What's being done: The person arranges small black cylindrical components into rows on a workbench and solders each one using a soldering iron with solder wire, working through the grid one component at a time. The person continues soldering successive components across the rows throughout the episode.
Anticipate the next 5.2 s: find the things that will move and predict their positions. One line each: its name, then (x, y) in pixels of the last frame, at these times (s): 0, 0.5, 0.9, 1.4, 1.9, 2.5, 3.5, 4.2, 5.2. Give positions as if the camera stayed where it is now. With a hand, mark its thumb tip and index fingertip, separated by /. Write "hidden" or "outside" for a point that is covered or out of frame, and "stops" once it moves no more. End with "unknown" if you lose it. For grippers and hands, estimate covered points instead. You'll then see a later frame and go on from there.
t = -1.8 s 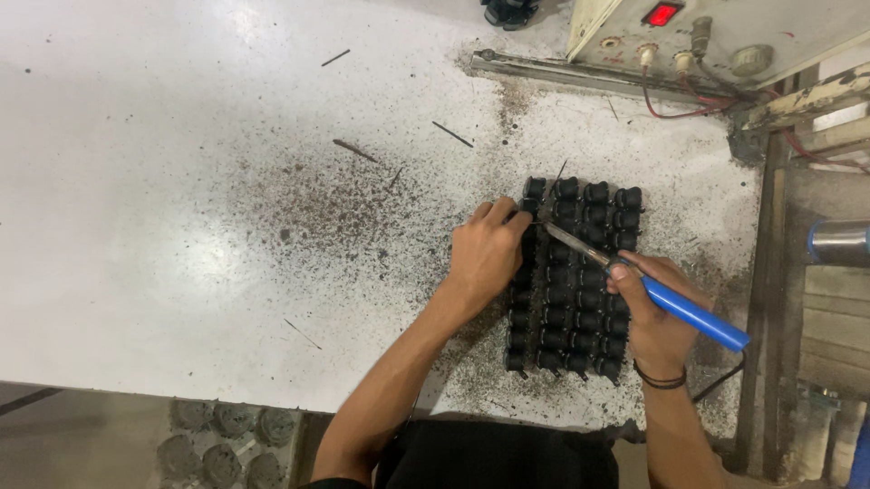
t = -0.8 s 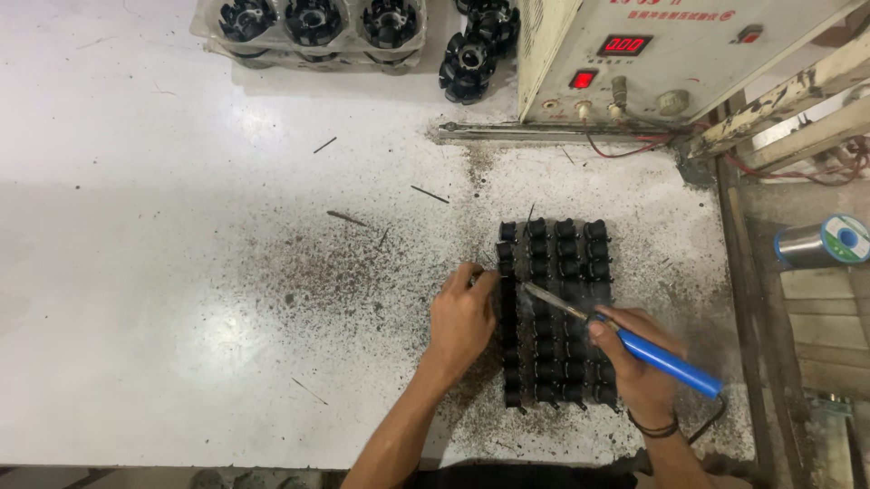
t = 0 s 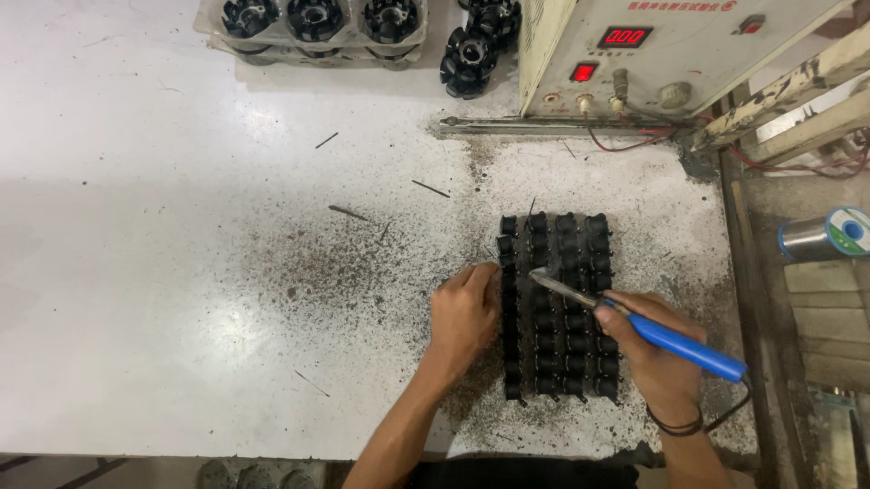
blue-handled soldering iron: (639, 325) (620, 352) (604, 353) (642, 382) (632, 385) (599, 394) (614, 420) (644, 438) (647, 464)
thin strand of solder wire: (500, 268) (506, 290) (510, 288) (500, 302) (512, 318) (515, 316) (511, 337) (500, 346) (507, 369)
left hand: (491, 280)/(496, 274) (499, 301)/(505, 293) (500, 302)/(507, 292) (483, 312)/(496, 296) (499, 324)/(503, 317) (503, 326)/(511, 313) (497, 350)/(506, 337) (474, 371)/(490, 351) (485, 388)/(498, 368)
right hand: (597, 309)/(606, 291) (589, 338)/(599, 318) (569, 339)/(583, 317) (606, 364)/(616, 342) (598, 368)/(608, 347) (567, 372)/(581, 349) (578, 400)/(594, 377) (608, 415)/(621, 393) (609, 439)/(620, 417)

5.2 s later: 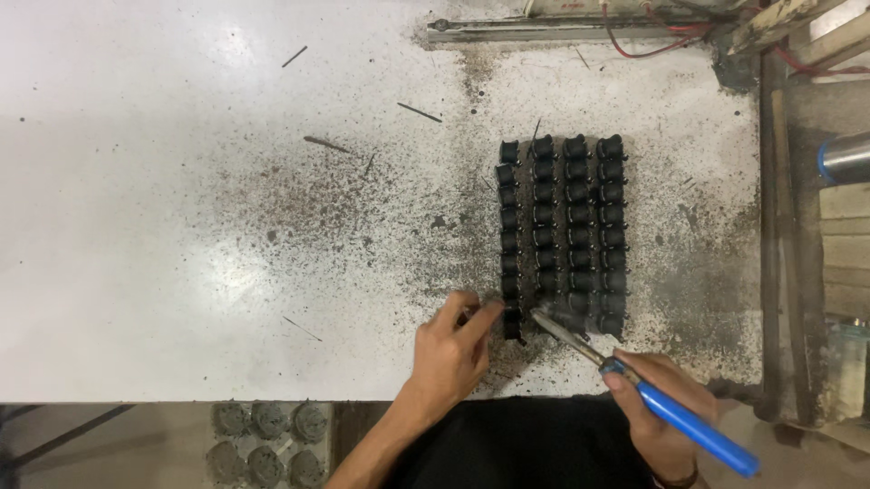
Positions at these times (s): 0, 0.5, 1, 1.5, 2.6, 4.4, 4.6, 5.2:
blue-handled soldering iron: (648, 394) (633, 409) (620, 410) (625, 404) (642, 434) outside outside outside
thin strand of solder wire: (506, 304) (516, 319) (519, 315) (515, 316) (512, 338) hidden hidden (624, 440)
left hand: (482, 324)/(496, 303) (500, 328)/(508, 317) (504, 332)/(514, 317) (500, 331)/(509, 318) (499, 355)/(507, 342) unknown
right hand: (611, 371)/(624, 349) (591, 387)/(607, 362) (580, 388)/(599, 364) (583, 387)/(601, 360) (603, 412)/(615, 388) outside (841, 361)/outside (843, 380)/outside

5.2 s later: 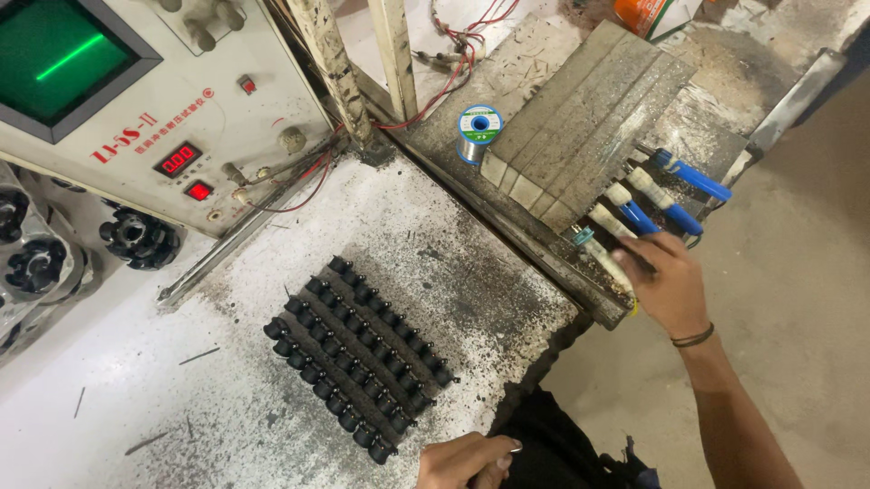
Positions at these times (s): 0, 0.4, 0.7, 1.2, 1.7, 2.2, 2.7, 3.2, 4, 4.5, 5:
cream-handled soldering iron: (620, 232) (664, 257) (578, 356) (476, 366) (473, 445) (481, 441) (489, 441) (484, 442) (471, 411) (470, 408) (471, 416)
thin strand of solder wire: (514, 450) (504, 433) (546, 404) (481, 399) (383, 448) (389, 444) (386, 444) (389, 444) (362, 429) (374, 426) (372, 427)
left hand: (500, 446)/(512, 446) (495, 436)/(502, 428) (531, 417)/(539, 408) (475, 410)/(483, 397) (384, 473)/(373, 452) (394, 467)/(386, 448) (391, 465)/(381, 448) (388, 461)/(383, 447) (364, 447)/(354, 430) (377, 459)/(368, 430) (375, 450)/(363, 429)
right hand: (616, 253)/(624, 236) (672, 282)/(687, 269) (590, 378)/(597, 357) (509, 391)/(478, 342) (485, 472)/(474, 465) (486, 450)/(468, 426) (493, 444)/(477, 423) (488, 448)/(472, 427) (478, 417)/(460, 400) (476, 410)/(456, 393) (472, 418)/(459, 401)

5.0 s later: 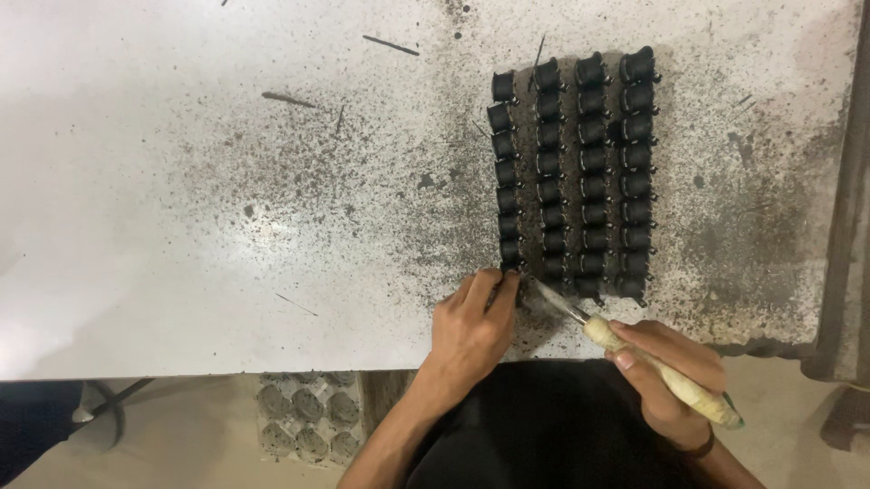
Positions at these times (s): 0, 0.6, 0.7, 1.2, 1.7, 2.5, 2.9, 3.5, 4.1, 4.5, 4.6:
cream-handled soldering iron: (620, 345) (640, 336) (678, 321) (619, 313) (616, 314) (614, 316) (634, 291) (623, 279) (620, 288) (620, 286) (627, 284)
thin strand of solder wire: (519, 276) (515, 270) (518, 286) (516, 248) (516, 246) (517, 242) (513, 218) stops
left hand: (504, 296)/(512, 271) (504, 294)/(512, 271) (493, 310)/(508, 284) (500, 259)/(510, 248) (503, 261)/(512, 246) (507, 257)/(510, 246) (474, 255)/(497, 229) (495, 240)/(515, 216) (501, 232)/(512, 219) (504, 230)/(512, 220) (507, 228)/(513, 218)
right hand: (624, 350)/(621, 325) (659, 340)/(654, 316) (689, 330)/(676, 304) (625, 318)/(623, 293) (620, 320)/(616, 294) (623, 323)/(619, 295) (650, 297)/(650, 278) (638, 284)/(633, 271) (630, 292)/(636, 280) stops

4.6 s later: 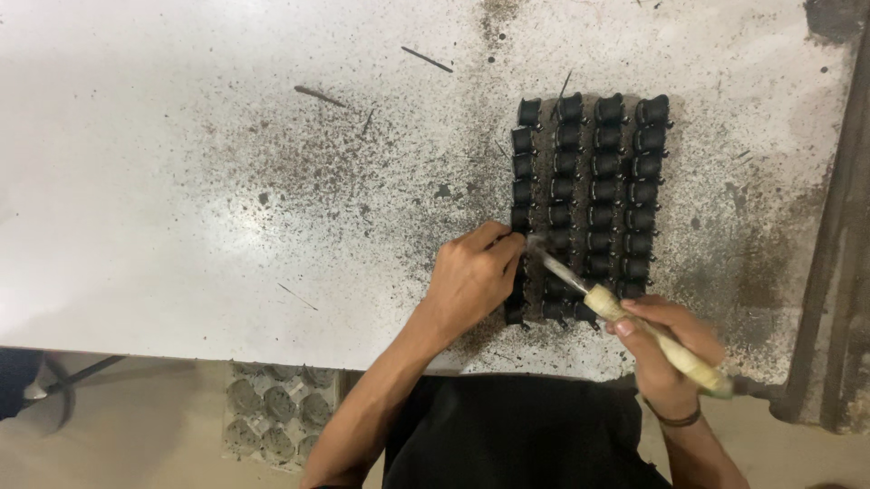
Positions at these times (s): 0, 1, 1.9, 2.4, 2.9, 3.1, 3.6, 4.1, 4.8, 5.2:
cream-handled soldering iron: (618, 314) (621, 283) (621, 284) (668, 262) (623, 255) (626, 252) (629, 251) (621, 252) (627, 216) (627, 211)
thin strand of solder wire: (525, 238) (530, 216) (528, 211) (540, 224) (529, 189) (537, 182) (533, 186) (534, 182) (529, 159) (533, 153)
left hand: (512, 248)/(520, 239) (509, 235)/(523, 212) (505, 219)/(522, 211) (508, 228)/(526, 220) (503, 204)/(521, 192) (513, 201)/(527, 187) (517, 202)/(525, 192) (515, 197)/(525, 185) (509, 168)/(532, 146) (517, 168)/(527, 162)
right hand: (624, 321)/(628, 309) (637, 284)/(637, 274) (633, 288)/(635, 275) (686, 265)/(683, 258) (636, 259)/(637, 248) (640, 255)/(636, 245) (643, 254)/(642, 245) (635, 255)/(634, 244) (641, 218)/(640, 208) (641, 212)/(640, 204)

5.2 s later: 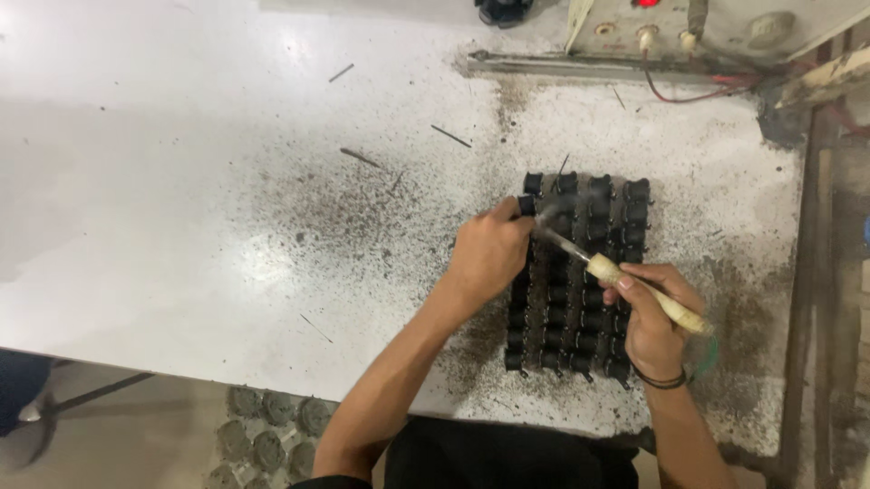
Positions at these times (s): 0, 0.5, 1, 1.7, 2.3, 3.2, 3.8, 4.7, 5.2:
cream-handled soldering iron: (616, 277) (618, 271) (613, 271) (613, 256) (612, 245) (613, 243) (607, 248) (620, 227) (613, 230)
thin strand of solder wire: (534, 221) (533, 222) (536, 214) (532, 201) (532, 192) (536, 190) (531, 193) (536, 183) (539, 178)
left hand: (520, 232)/(529, 228) (522, 232)/(528, 228) (516, 225)/(526, 220) (510, 210)/(531, 200) (519, 201)/(524, 193) (523, 203)/(524, 203) (521, 201)/(526, 197) (524, 141)/(552, 128) (524, 180)/(533, 177)
right hand: (628, 278)/(627, 272) (632, 274)/(629, 266) (623, 275)/(623, 264) (623, 256)/(621, 248) (620, 245)/(620, 236) (624, 243)/(621, 234) (616, 248)/(617, 237) (629, 227)/(626, 219) (622, 229)/(620, 221)

